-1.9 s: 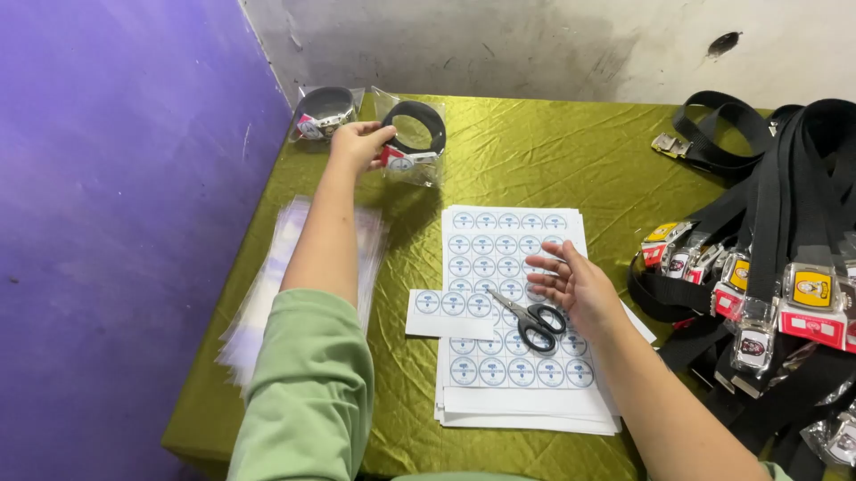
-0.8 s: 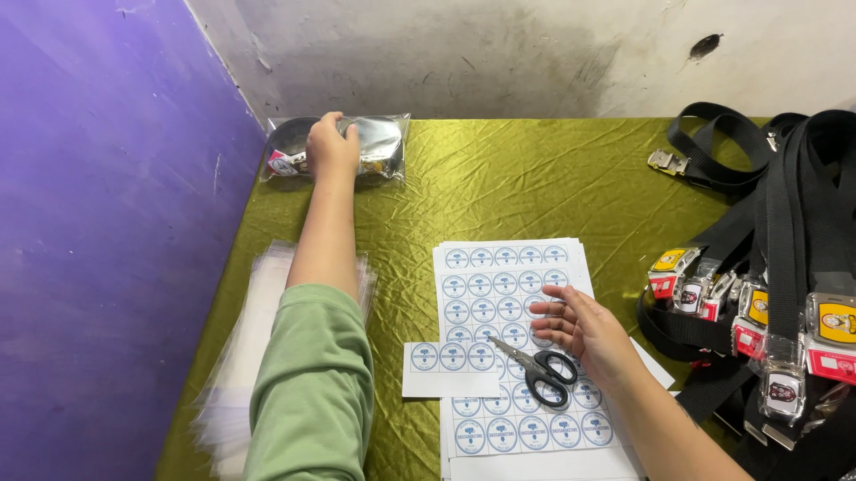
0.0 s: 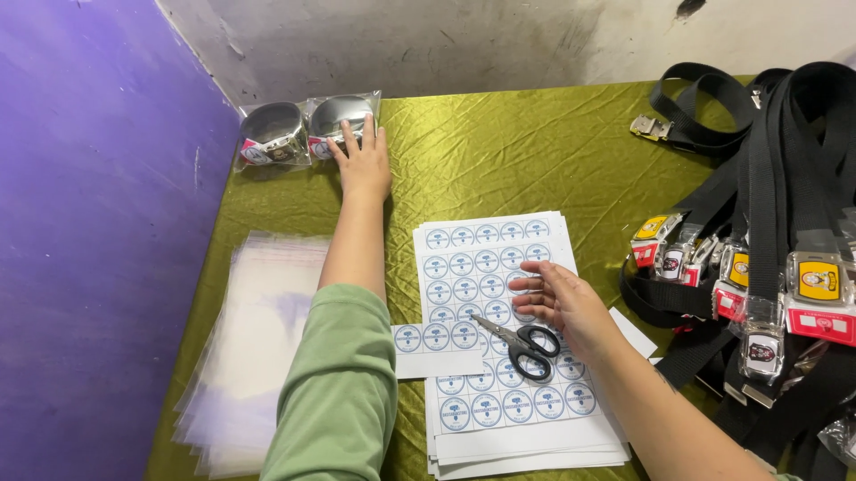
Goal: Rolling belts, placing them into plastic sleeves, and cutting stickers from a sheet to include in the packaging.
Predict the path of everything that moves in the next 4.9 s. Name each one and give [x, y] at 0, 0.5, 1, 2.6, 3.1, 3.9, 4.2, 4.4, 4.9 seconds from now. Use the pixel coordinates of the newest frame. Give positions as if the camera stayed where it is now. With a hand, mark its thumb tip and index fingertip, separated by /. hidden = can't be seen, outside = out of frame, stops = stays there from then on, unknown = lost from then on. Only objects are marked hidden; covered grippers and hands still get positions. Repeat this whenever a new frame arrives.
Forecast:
black belt with silver buckle: hidden hidden hidden hidden [691, 212] [645, 226] [633, 228] [632, 227] [619, 232]
left hand: [377, 158]/[381, 131] [476, 184]/[473, 132] [529, 343]/[515, 292] [527, 347]/[524, 300] [538, 340]/[558, 316] [487, 362]/[519, 312] [489, 359]/[519, 309] [489, 357]/[520, 309] [512, 310]/[520, 297]
right hand: [546, 260]/[522, 266] [533, 271]/[520, 273] [538, 280]/[528, 265] unknown

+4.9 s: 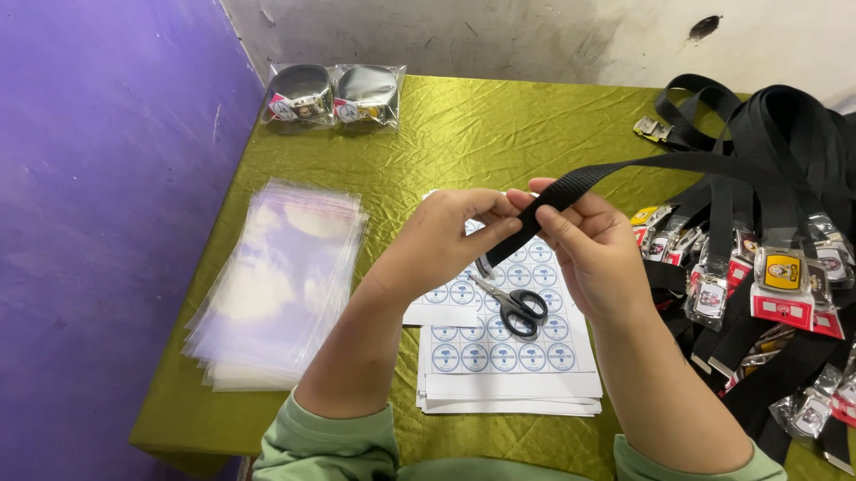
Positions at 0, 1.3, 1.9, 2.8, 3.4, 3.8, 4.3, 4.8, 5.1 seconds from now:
black belt with silver buckle: [615, 167] [654, 230] [570, 187] [509, 209] [414, 173] [376, 146] [371, 129] [385, 137] [391, 149]
left hand: [518, 228]/[525, 221] [509, 224]/[510, 218] [447, 200]/[456, 197] [429, 219]/[437, 229] [337, 168]/[343, 183] [276, 141]/[285, 159] [268, 133]/[288, 143] [304, 127]/[324, 140] [321, 127]/[340, 142]
right hand: [545, 212]/[534, 184] [479, 236]/[470, 231] [700, 163]/[670, 137] [603, 180]/[580, 158] [661, 166]/[645, 142] [694, 156]/[685, 136] [670, 165]/[671, 136] [651, 172]/[646, 143] [617, 185]/[605, 153]

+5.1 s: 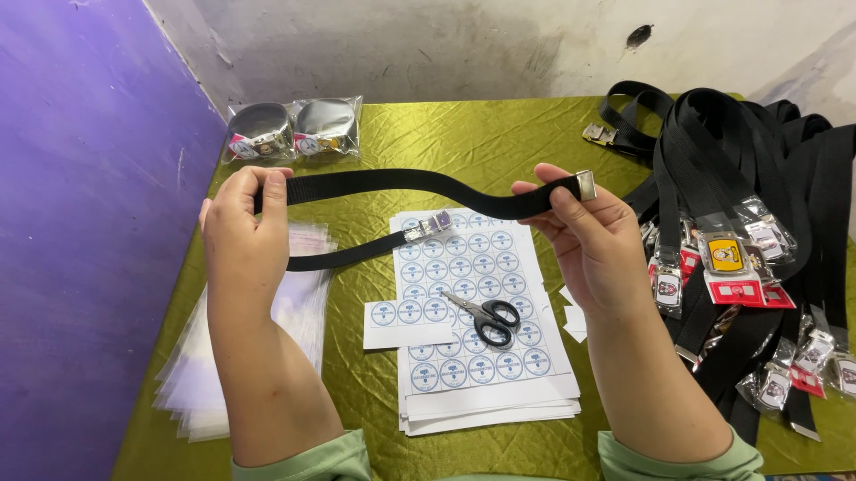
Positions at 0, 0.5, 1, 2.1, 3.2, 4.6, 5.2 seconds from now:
black belt with silver buckle: [341, 183] [346, 194] [430, 266] [395, 373] [266, 297] [301, 291] [433, 352]
left hand: [270, 169]/[292, 180] [296, 173]/[311, 192] [424, 252]/[418, 254] [475, 316]/[474, 307] [474, 264]/[464, 276] [454, 286]/[456, 283] [382, 249]/[369, 229]
right hand: [557, 196]/[543, 167] [544, 205]/[525, 180] [497, 276]/[477, 264] [556, 201]/[556, 204] [492, 281]/[481, 251] [524, 238]/[513, 234] [497, 249]/[493, 251]

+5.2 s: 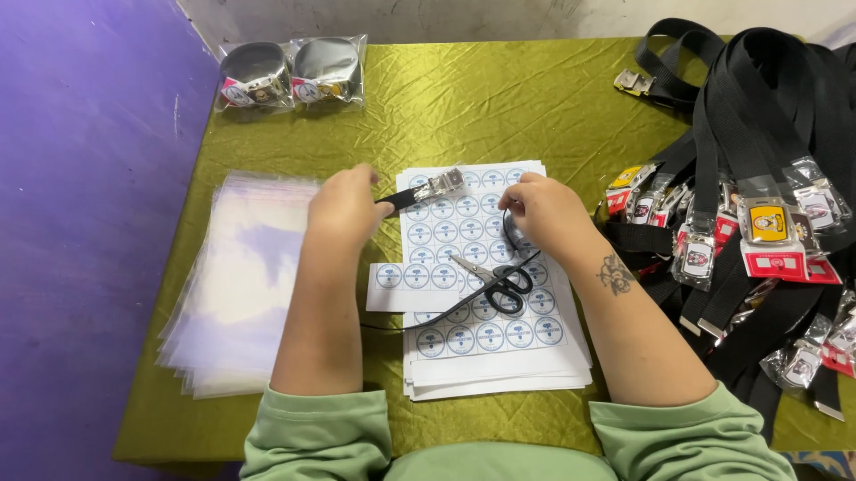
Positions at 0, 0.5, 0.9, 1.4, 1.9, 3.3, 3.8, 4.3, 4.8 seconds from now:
black belt with silver buckle: [441, 317] [434, 330] [439, 247] [460, 248] [502, 204] [490, 219] [505, 223] [496, 224] [497, 223]
left hand: [389, 208]/[375, 186] [354, 223]/[360, 215] [365, 218]/[372, 209] [405, 227]/[405, 216] [439, 220]/[432, 201] [451, 218]/[449, 214] [406, 213]/[400, 152] [464, 212]/[455, 193] [462, 212]/[456, 211]
right hand: [513, 210]/[509, 212] [512, 227]/[490, 195] [507, 226]/[503, 230] [514, 209]/[501, 204] [487, 226]/[474, 216] [497, 236]/[527, 201] [551, 217]/[545, 189] [519, 223]/[514, 193] [515, 239]/[540, 235]

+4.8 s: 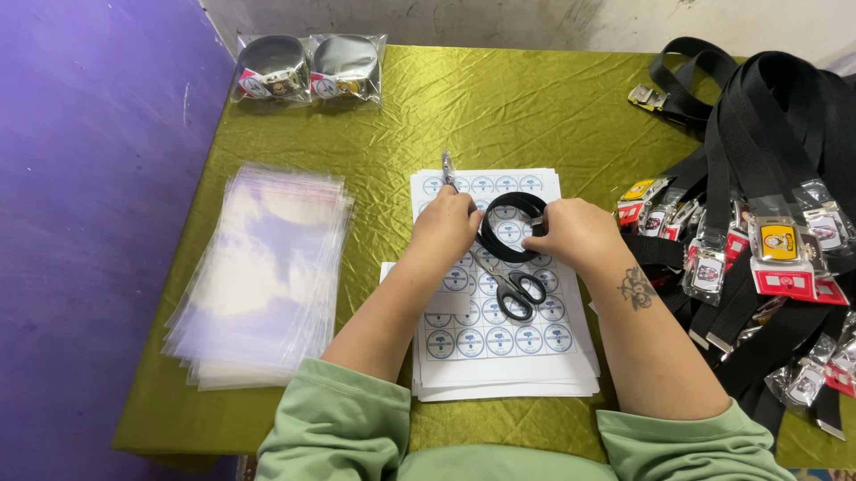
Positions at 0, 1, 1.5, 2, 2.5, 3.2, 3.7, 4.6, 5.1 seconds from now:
black belt with silver buckle: [511, 226] [511, 232] [509, 233] [522, 208] [500, 180] [506, 179] [524, 202] stops
left hand: [477, 213]/[470, 212] [490, 216]/[484, 206] [484, 214]/[488, 173] [477, 214]/[487, 185] [498, 185]/[491, 176] [497, 187]/[499, 178] [320, 188]/[275, 163] [344, 221]/[306, 206] [314, 223]/[308, 222]
right hand: [528, 242]/[552, 240] [533, 220]/[528, 206] [516, 214]/[509, 210] [504, 228]/[497, 199] [507, 201]/[519, 168] [504, 200]/[508, 175] [526, 224]/[520, 214] stops

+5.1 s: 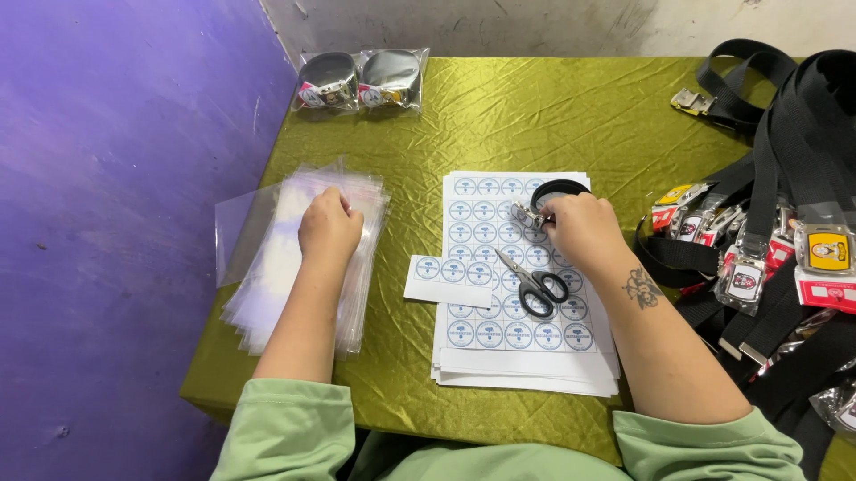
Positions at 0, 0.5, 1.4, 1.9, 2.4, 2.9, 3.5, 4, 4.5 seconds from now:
black belt with silver buckle: [552, 204] [549, 203] [544, 207] [541, 210] [529, 233] [508, 233] [517, 233] [523, 226] [519, 226]
clear plastic sleeve: [274, 230] [454, 167] [445, 179] [442, 176] [448, 168] [483, 165] [481, 162] [485, 173] [490, 177]
left hand: [351, 216]/[347, 215] [476, 221]/[475, 218] [461, 230]/[469, 223] [464, 231]/[474, 210] [458, 219]/[472, 208] [467, 221]/[484, 192] [477, 227]/[502, 199] [482, 227]/[502, 208] [475, 229]/[495, 206]
right hand: [550, 226]/[546, 216] [551, 227]/[545, 218] [556, 231]/[546, 224] [556, 241]/[543, 226] [548, 263]/[535, 252] [530, 264]/[513, 259] [533, 258]/[519, 250] [543, 246]/[542, 223] [539, 248]/[507, 227]

